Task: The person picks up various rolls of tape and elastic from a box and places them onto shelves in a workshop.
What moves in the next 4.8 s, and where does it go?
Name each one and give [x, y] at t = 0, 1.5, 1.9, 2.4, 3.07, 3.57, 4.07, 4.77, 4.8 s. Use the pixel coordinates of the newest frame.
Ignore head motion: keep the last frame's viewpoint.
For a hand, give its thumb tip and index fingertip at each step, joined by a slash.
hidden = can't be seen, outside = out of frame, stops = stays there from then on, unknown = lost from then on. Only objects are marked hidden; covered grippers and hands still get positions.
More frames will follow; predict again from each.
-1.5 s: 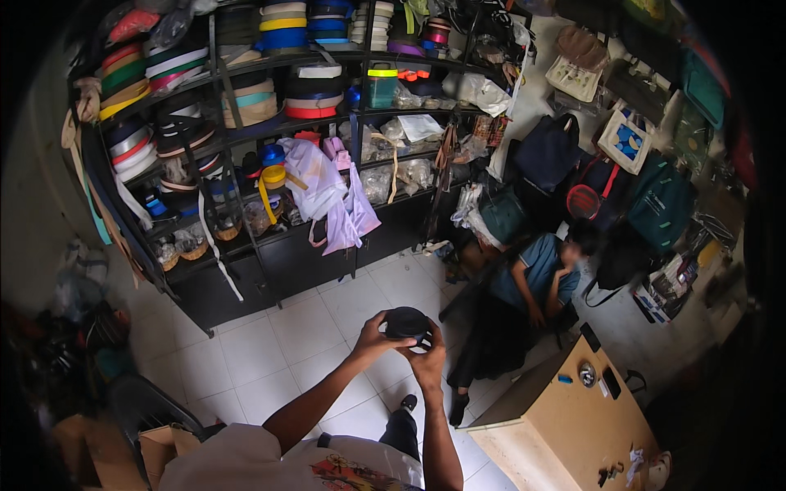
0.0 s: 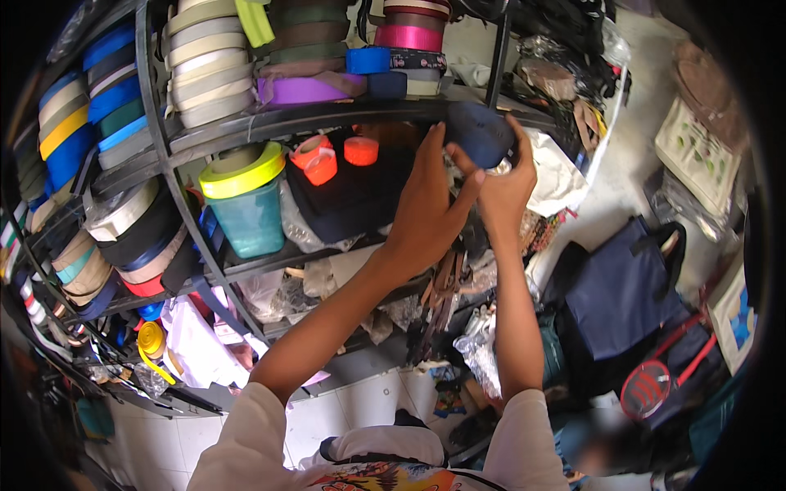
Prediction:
left hand: [478, 179]/[437, 130] [493, 144]/[474, 100] [284, 351]/[231, 312] outside unknown
right hand: [453, 149]/[506, 122] [459, 104]/[476, 86] [302, 206]/[307, 169] [154, 481]/[151, 474] unknown

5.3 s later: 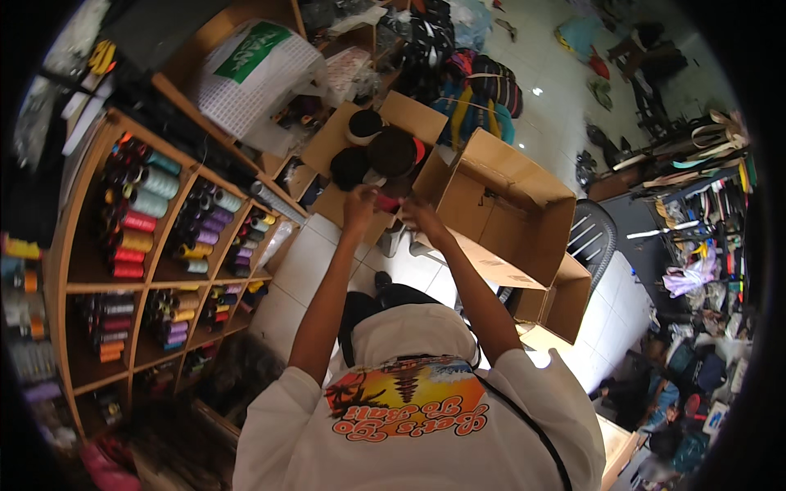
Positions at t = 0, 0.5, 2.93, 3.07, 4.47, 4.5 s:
dark brown webbing roll: [392, 151] [405, 160] [534, 446] [555, 445] [652, 417] [655, 414]
left hand: [379, 192]/[378, 193] [392, 167]/[384, 163] [537, 438]/[543, 421] [556, 439]/[558, 420] [657, 407]/[654, 400] [660, 404]/[654, 400]
right hand: [401, 202]/[403, 203] [406, 171]/[430, 171] [552, 454]/[554, 442] [565, 459]/[565, 448] [659, 413]/[657, 409] [662, 410]/[660, 406]

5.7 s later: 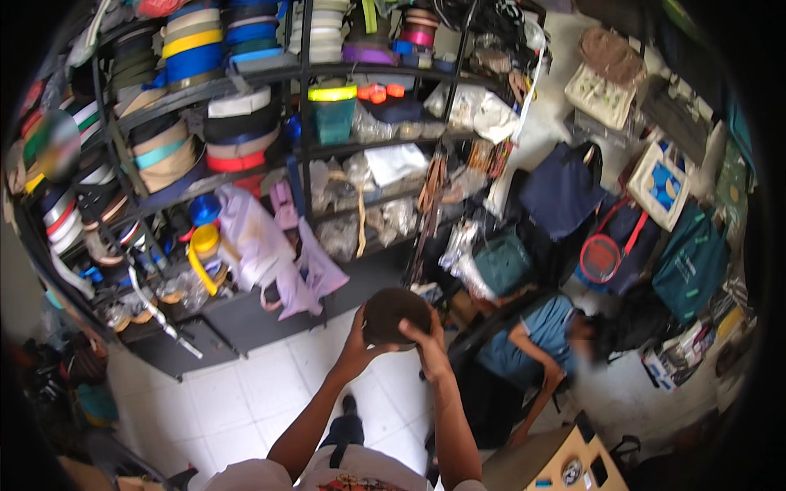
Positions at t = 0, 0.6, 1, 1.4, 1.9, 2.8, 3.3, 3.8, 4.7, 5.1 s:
dark brown webbing roll: [397, 318] [443, 168] [485, 80] [471, 61] [444, 60] [442, 60] [438, 58] [453, 57] [453, 57] hidden
left hand: [400, 351]/[371, 302] [442, 190]/[423, 158] [487, 92]/[469, 72] [459, 75]/[453, 60] [448, 77]/[451, 64] [437, 76]/[446, 60] [444, 73]/[446, 58] [442, 73]/[444, 58] [444, 93]/[442, 76] [386, 199]/[378, 191]
right hand: [405, 320]/[419, 300] [434, 198]/[461, 168] [479, 97]/[494, 84] [472, 65]/[475, 62] [448, 68]/[444, 59] [445, 65]/[438, 60] [440, 55]/[432, 57] [463, 57]/[465, 54] [454, 83]/[460, 74] [395, 186]/[394, 180]

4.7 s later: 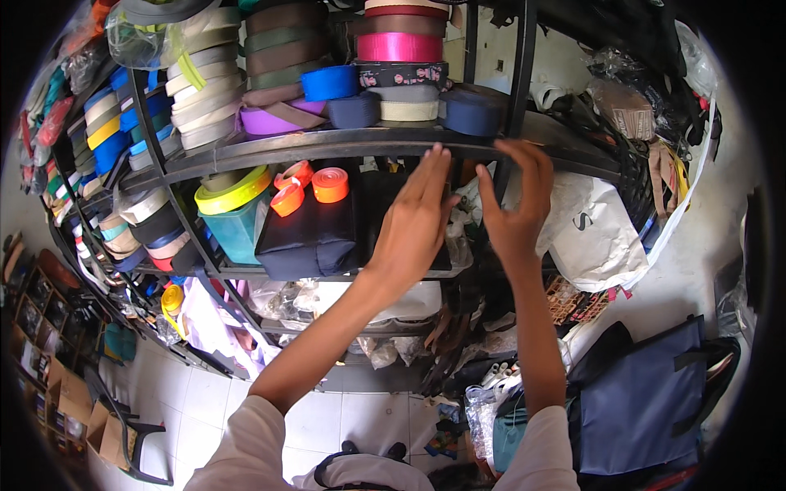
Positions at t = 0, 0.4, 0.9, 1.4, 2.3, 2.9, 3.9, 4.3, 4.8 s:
left hand: [451, 200]/[444, 152] [257, 389]/[254, 371] [129, 487]/[123, 480] unknown
right hand: [484, 172]/[500, 147] [263, 382]/[263, 375] [143, 469]/[139, 463] [101, 465]/[98, 460] unknown

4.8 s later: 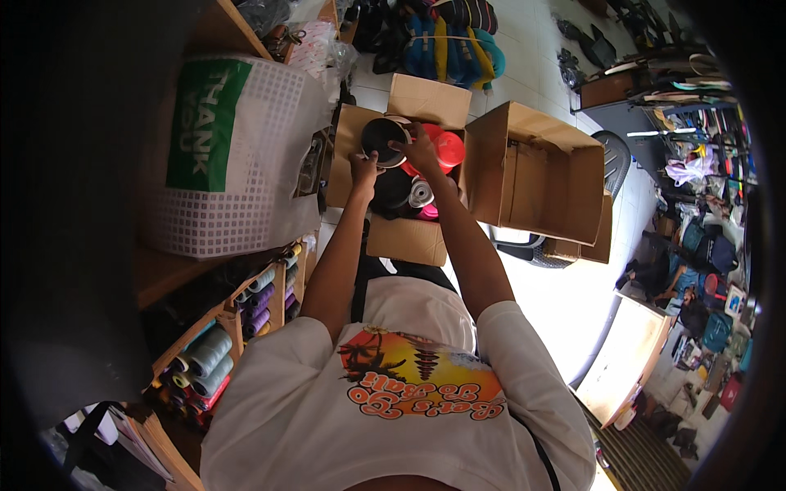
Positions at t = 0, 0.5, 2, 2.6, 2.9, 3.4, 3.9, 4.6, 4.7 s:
black and cream elastic roll: [384, 141] [404, 154] [588, 385] [631, 384] [638, 382] [665, 339] [686, 306] [697, 271] [698, 269]
left hand: [372, 149]/[372, 155] [380, 157]/[379, 153] [608, 357]/[597, 359] [637, 369]/[631, 368] [643, 370]/[636, 367] [669, 329]/[663, 326] [689, 298]/[683, 294] [697, 259]/[690, 260] [697, 256]/[691, 257]
right hand: [388, 146]/[407, 127] [410, 175]/[440, 139] [590, 384]/[593, 374] [624, 380]/[622, 380] [636, 381]/[632, 380] [669, 335]/[664, 331] [689, 304]/[685, 299] [699, 274]/[696, 268] [699, 272]/[697, 265]

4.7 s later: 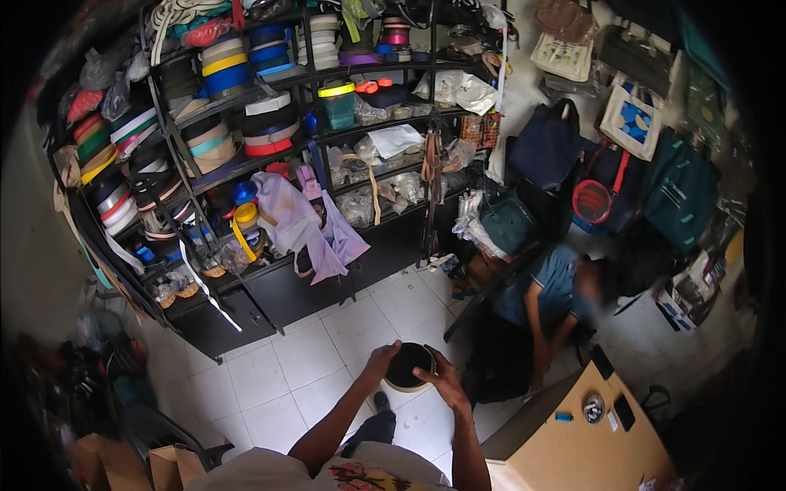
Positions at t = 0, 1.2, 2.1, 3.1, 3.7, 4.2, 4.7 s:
black and cream elastic roll: [409, 367] [468, 133] [439, 49] [415, 48] [420, 47] [427, 46] hidden
left hand: [398, 340]/[404, 353] [455, 121]/[455, 127] [426, 45]/[421, 43] [419, 48]/[413, 46] [421, 51]/[420, 47] [417, 74]/[415, 70] [342, 219]/[336, 219]
right hand: [415, 371]/[426, 347] [460, 147]/[476, 129] [438, 50]/[444, 47] [421, 40]/[411, 41] [420, 39]/[413, 39] [442, 53]/[444, 52] [346, 206]/[340, 209]

